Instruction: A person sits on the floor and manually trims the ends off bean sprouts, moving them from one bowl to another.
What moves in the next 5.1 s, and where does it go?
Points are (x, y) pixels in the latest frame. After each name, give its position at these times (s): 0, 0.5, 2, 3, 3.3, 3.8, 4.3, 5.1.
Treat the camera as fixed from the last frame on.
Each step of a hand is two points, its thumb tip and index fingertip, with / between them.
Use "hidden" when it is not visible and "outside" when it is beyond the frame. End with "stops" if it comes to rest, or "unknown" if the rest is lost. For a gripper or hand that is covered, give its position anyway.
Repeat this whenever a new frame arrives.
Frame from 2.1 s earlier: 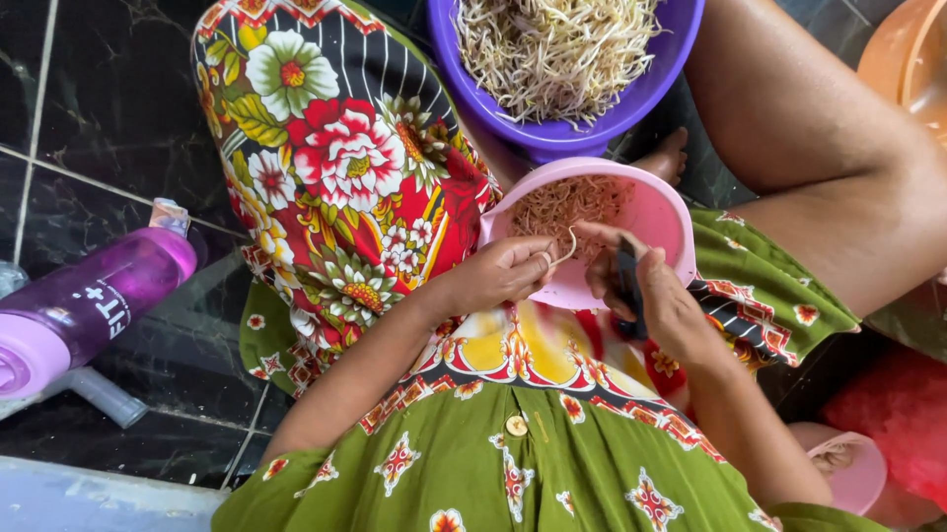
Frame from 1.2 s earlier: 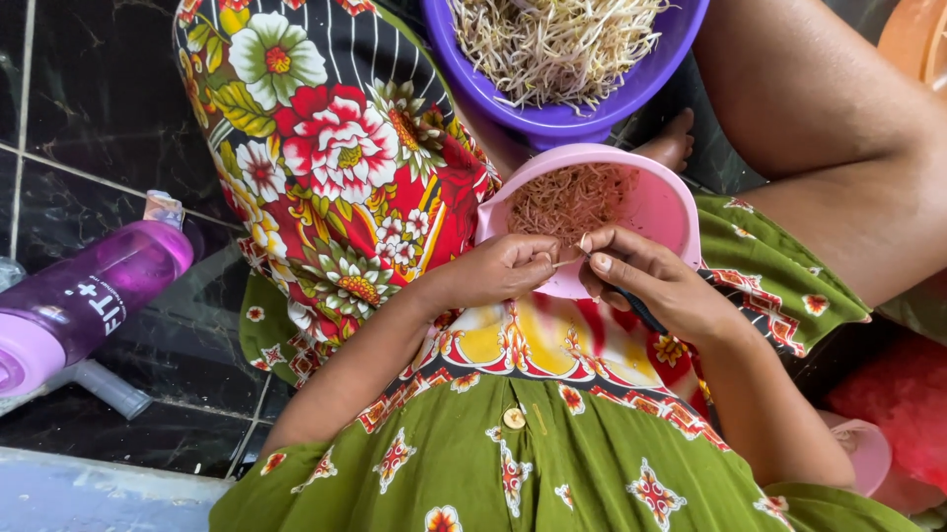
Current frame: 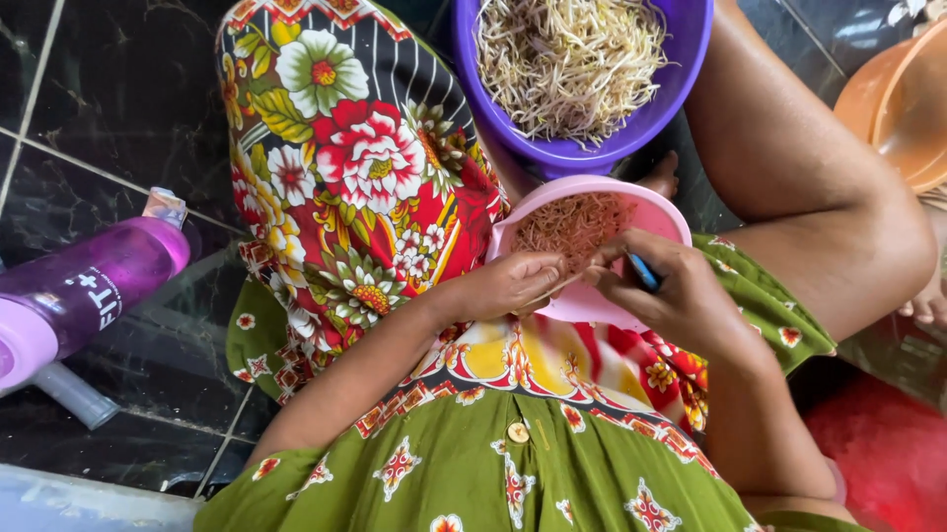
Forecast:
small blue-handled knife: (642, 270) hidden (696, 97) (624, 296) (625, 306) (627, 326) (627, 311) (627, 285)
single bean sprout: hidden hidden hidden (564, 277) (577, 260) (577, 266) (576, 265) (564, 281)
right hand: (597, 285)/(596, 271) outside (648, 107)/(648, 57) (582, 262)/(576, 256) (643, 262)/(597, 229) (616, 268)/(592, 258) (613, 261)/(595, 243) (574, 288)/(578, 273)

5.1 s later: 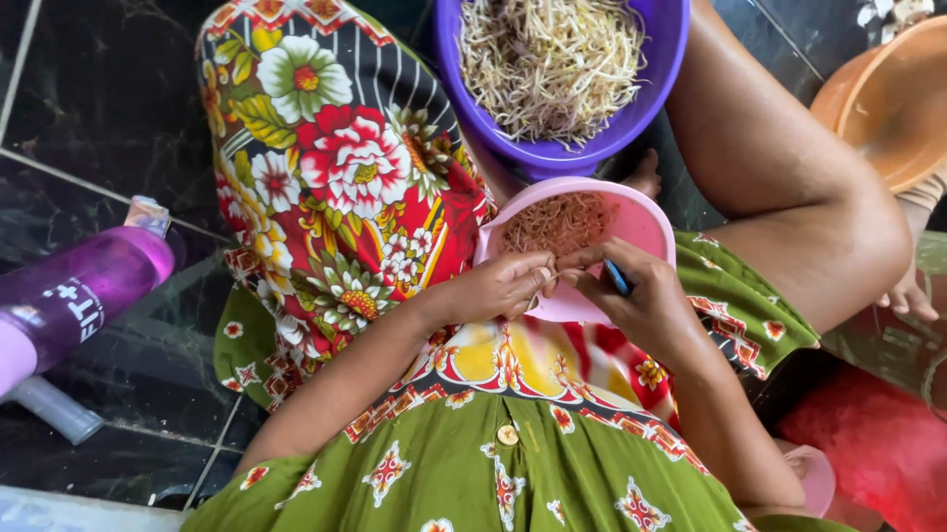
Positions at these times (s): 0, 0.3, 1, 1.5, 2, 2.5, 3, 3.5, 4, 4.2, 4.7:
small blue-handled knife: (616, 276) (646, 235) outside (599, 40) (698, 12) (630, 42) (568, 34) (525, 50) (651, 37) (612, 62) (523, 45)
single bean sprout: (553, 275) (564, 247) hidden hidden hidden hidden hidden hidden hidden hidden hidden
clump of bean sprouts: hidden hidden hidden (563, 55) (611, 15) hidden hidden hidden hidden hidden hidden
right hand: (564, 281)/(567, 265) (613, 250)/(608, 226) (546, 1)/outside (565, 94)/(561, 8) (651, 44)/outside (613, 51)/(609, 32) (557, 43)/(534, 16) (504, 72)/(516, 50) (590, 38)/(587, 17) (587, 81)/(593, 50) (521, 45)/(498, 30)

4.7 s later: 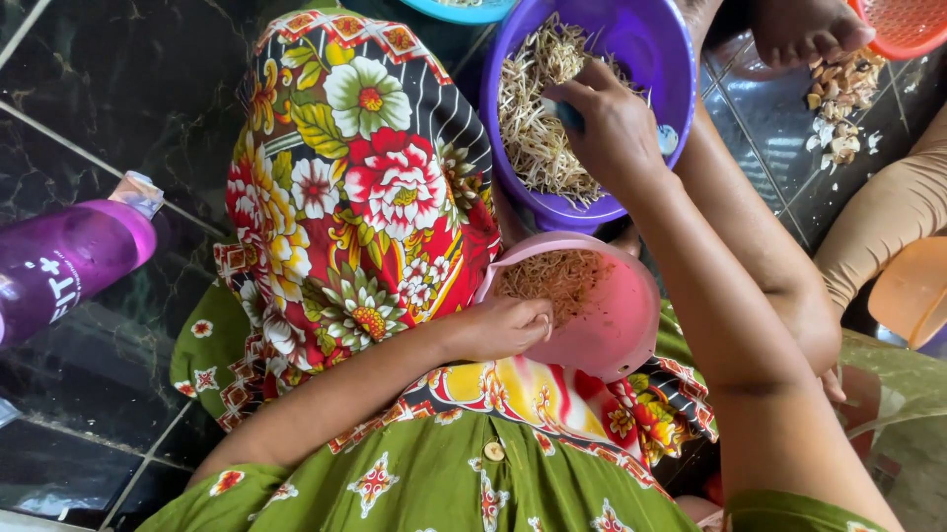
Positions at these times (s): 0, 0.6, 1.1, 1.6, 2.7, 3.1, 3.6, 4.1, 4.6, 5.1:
small blue-handled knife: (568, 115) (629, 120) (658, 174) (695, 177) (602, 316) (642, 343) (597, 361) (596, 363) (597, 370) (599, 377)
single bean sprout: hidden hidden hidden hidden (553, 311) (567, 306) (574, 306) stops
left hand: (542, 326)/(537, 337) (544, 328)/(536, 335) (537, 330)/(547, 339) (537, 333)/(548, 340) (536, 310)/(550, 320) (537, 310)/(549, 324) (539, 312)/(547, 327) (545, 313)/(554, 328) (545, 311)/(555, 322) (539, 311)/(553, 320)
right hand: (566, 114)/(549, 97) (591, 132)/(592, 117) (644, 182)/(652, 164) (648, 178)/(654, 164) (579, 321)/(583, 306) (599, 323)/(609, 315) (606, 333)/(571, 307) (608, 329)/(571, 317) (595, 331)/(573, 316) (593, 327)/(570, 313)

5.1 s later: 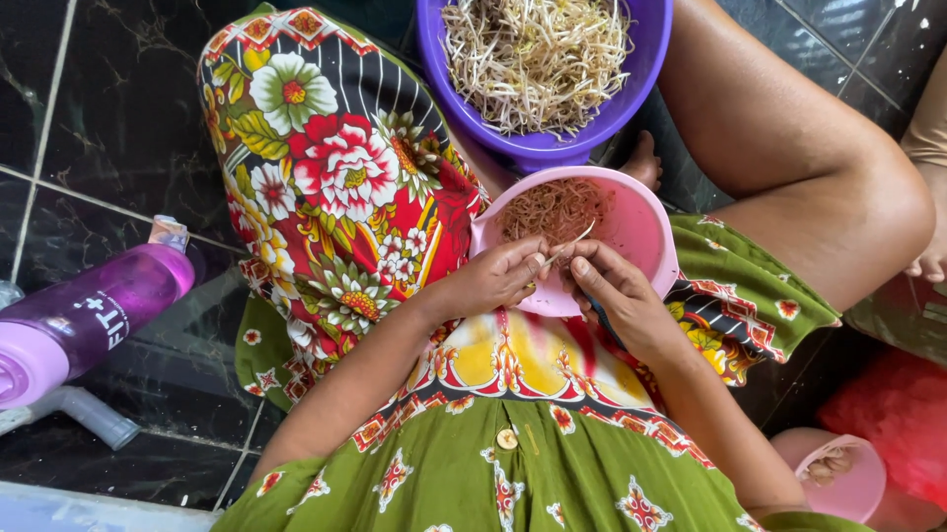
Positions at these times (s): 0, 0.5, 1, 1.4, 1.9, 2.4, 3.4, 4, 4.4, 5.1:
small blue-handled knife: (601, 313) (603, 318) (616, 300) (627, 285) (600, 270) (658, 243) (597, 259) (577, 302) (577, 299) (596, 263)
single bean sprout: (573, 242) (574, 251) (557, 265) (552, 262) (553, 268) (570, 236) (548, 257) (551, 241) (550, 244) (546, 252)
left hand: (535, 258)/(552, 264) (534, 260)/(548, 272) (537, 265)/(558, 265) (535, 260)/(546, 275) (534, 264)/(555, 270) (546, 268)/(544, 284) (541, 261)/(542, 282) (541, 253)/(561, 262) (541, 253)/(557, 265) (540, 260)/(551, 277)
right hand: (581, 262)/(559, 253) (580, 263)/(561, 250) (571, 254)/(560, 252) (584, 303)/(586, 256) (559, 274)/(560, 261) (601, 243)/(602, 233) (558, 258)/(550, 245) (535, 290)/(530, 273) (536, 283)/(534, 276) (555, 260)/(544, 242)

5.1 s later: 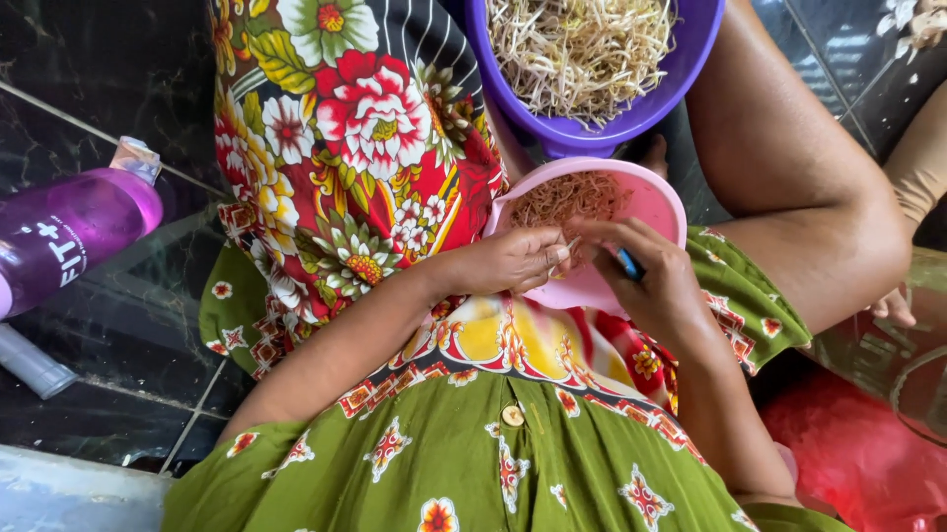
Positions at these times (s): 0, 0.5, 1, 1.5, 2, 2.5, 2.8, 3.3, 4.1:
small blue-handled knife: (626, 262) (674, 182) (624, 217) (700, 55) outside (705, 50) (708, 63) (711, 67) (608, 261)
single bean sprout: hidden hidden hidden hidden hidden (625, 38) (641, 45) outside (565, 256)
left hand: (561, 251)/(567, 270) (561, 257)/(568, 278) (551, 272)/(557, 288) (547, 279)/(552, 293) (547, 278)/(549, 293) (547, 278)/(553, 290) (548, 277)/(553, 289) (547, 276)/(553, 289) (548, 260)/(574, 263)
right hand: (583, 253)/(575, 234) (630, 174)/(619, 140) (597, 226)/(583, 189) (659, 59)/(656, 41) outside (639, 33)/(637, 26) (653, 42)/(645, 31) (674, 26)/(681, 29) (575, 266)/(576, 255)

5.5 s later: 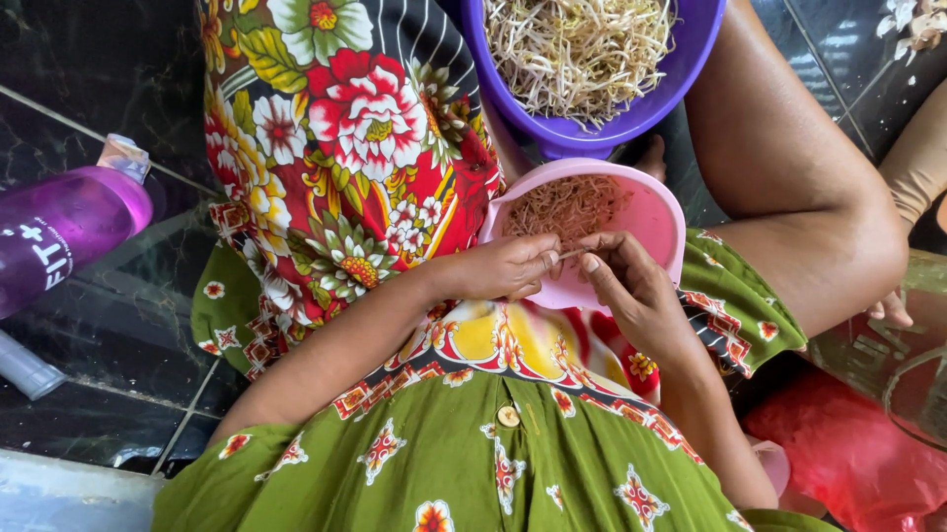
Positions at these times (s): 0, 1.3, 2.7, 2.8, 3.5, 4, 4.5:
small blue-handled knife: hidden (589, 251) (482, 153) (519, 154) (628, 252) (633, 277) (632, 247)
single bean sprout: (571, 254) (565, 280) (562, 277) (562, 275) (567, 282) (570, 277) (571, 255)
left hand: (545, 255)/(575, 254) (539, 288)/(540, 305) (542, 281)/(544, 296) (540, 284)/(537, 293) (542, 285)/(543, 304) (547, 280)/(548, 299) (552, 270)/(581, 262)
right hand: (587, 262)/(578, 245) (588, 271)/(577, 220) (495, 165)/(480, 141) (506, 171)/(500, 143) (605, 252)/(602, 235) (589, 288)/(583, 279) (605, 260)/(599, 245)

